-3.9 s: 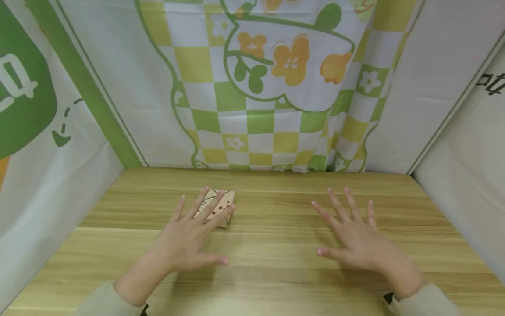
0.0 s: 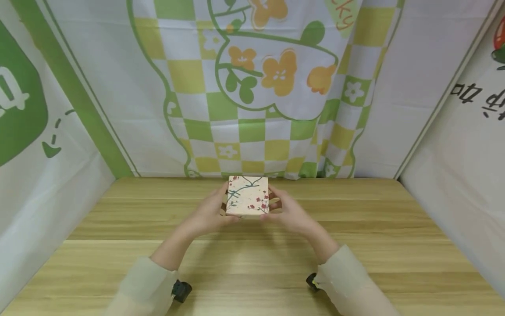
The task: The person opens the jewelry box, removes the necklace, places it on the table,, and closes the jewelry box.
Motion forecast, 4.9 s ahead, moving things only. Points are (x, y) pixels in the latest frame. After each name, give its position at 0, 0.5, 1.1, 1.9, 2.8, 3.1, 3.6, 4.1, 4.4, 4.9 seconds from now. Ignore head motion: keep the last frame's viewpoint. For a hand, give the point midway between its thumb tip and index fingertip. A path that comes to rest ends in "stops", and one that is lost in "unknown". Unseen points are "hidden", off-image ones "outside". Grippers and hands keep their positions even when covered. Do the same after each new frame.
floral patterned box lid: (248, 196) (270, 202) (279, 205) (283, 214) (280, 217) (279, 219) (277, 219) (278, 218) (271, 220) (269, 222)
left hand: (232, 198) (253, 203) (255, 206) (256, 216) (254, 215) (254, 218) (251, 220) (250, 220) (248, 221) (245, 224)
right hand: (255, 199) (279, 204) (289, 203) (291, 209) (282, 218) (279, 219) (278, 220) (277, 219) (272, 221) (270, 224)

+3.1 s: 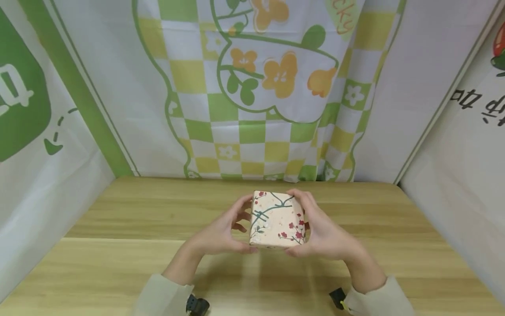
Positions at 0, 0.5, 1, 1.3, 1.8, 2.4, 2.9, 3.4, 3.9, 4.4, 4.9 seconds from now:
floral patterned box lid: (278, 219) (275, 220) (276, 219) (269, 220) (268, 223) (265, 220) (275, 208) (299, 202) (322, 220) (335, 243) (340, 251)
left hand: (253, 218) (250, 220) (249, 220) (246, 221) (244, 224) (239, 222) (234, 221) (228, 219) (224, 218) (224, 220) (225, 223)
right hand: (278, 219) (276, 221) (276, 220) (270, 221) (269, 224) (267, 222) (277, 211) (300, 206) (320, 220) (331, 240) (336, 247)

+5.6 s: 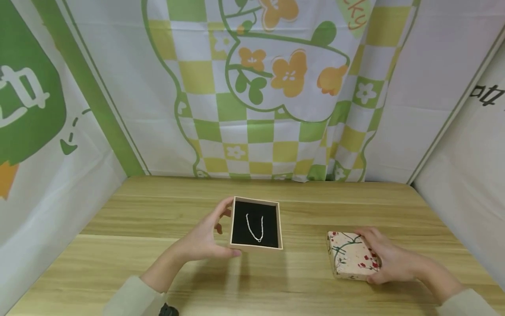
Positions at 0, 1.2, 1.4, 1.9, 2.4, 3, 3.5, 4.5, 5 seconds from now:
thin silver chain necklace: (256, 229) (255, 228) (255, 232) (259, 224) (264, 222) (264, 221) (264, 222) (265, 227) (267, 229)
right hand: (350, 252) (256, 238) (255, 240) (262, 227) (265, 224) (266, 224) (267, 228) (270, 233) (265, 210)

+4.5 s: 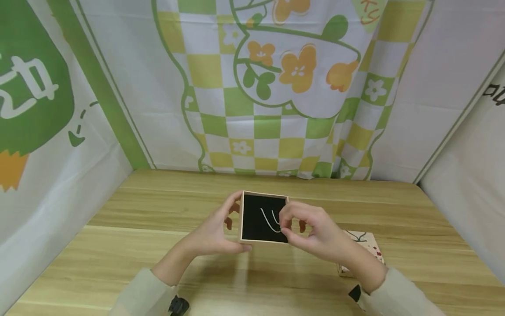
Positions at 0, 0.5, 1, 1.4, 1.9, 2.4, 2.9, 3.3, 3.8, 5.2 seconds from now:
square beige jewelry box base: (265, 218) (265, 218) (262, 214) (267, 215) (268, 219) (262, 223) (261, 230) (262, 233) (262, 238) (258, 252)
black square foam insert: (264, 218) (266, 218) (263, 215) (268, 214) (269, 218) (264, 222) (262, 227) (263, 228) (264, 228) (276, 212)
thin silver chain necklace: (271, 223) (273, 226) (267, 221) (276, 222) (276, 227) (270, 230) (269, 234) (270, 235) (269, 235) (280, 225)
left hand: (244, 218) (244, 218) (241, 214) (247, 215) (246, 219) (242, 217) (243, 225) (241, 225) (240, 228) (241, 244)
right hand: (276, 230) (271, 206) (266, 206) (273, 211) (276, 205) (270, 209) (268, 211) (269, 211) (270, 211) (285, 200)

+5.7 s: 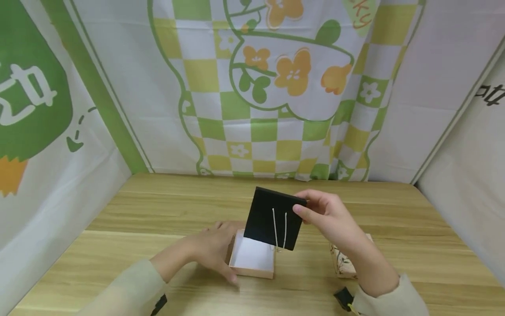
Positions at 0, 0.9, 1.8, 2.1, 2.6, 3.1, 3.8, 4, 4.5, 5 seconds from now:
black square foam insert: (275, 219) (278, 224) (276, 223) (275, 222) (275, 224) (275, 223) (274, 228) (275, 229) stops
thin silver chain necklace: (280, 231) (283, 235) (283, 234) (282, 234) (280, 233) (279, 232) (282, 218) (282, 215) (285, 212) (293, 208)
left hand: (237, 244) (258, 217) (257, 217) (257, 216) (254, 221) (254, 219) (258, 221) (259, 223) (249, 227) (249, 228)
right hand: (284, 204) (283, 204) (277, 247) (278, 248) (276, 247) (277, 245) (280, 222) (282, 213) (291, 206) (303, 195)

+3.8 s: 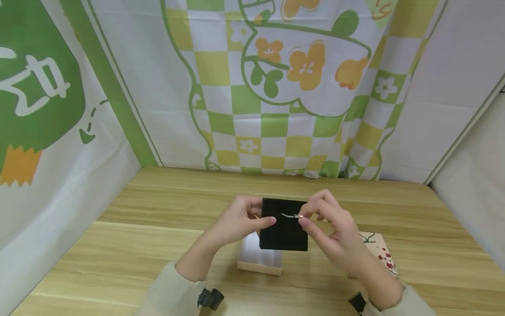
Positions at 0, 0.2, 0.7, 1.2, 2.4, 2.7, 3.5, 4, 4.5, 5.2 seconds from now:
black square foam insert: (284, 225) (285, 226) (284, 227) (283, 229) (276, 227) (276, 226) (273, 224) (267, 216) (256, 199) (244, 190)
thin silver chain necklace: (294, 216) (294, 212) (298, 210) (307, 206) (317, 190) (318, 186) (368, 168) (338, 172) (304, 171) (290, 172)
left hand: (268, 218) (268, 219) (259, 224) (259, 224) (252, 221) (253, 220) (248, 218) (250, 211) (232, 199) (223, 190)
right hand: (292, 220) (294, 211) (304, 204) (317, 193) (343, 164) (350, 156) (378, 144) (338, 151) (284, 139) (280, 148)

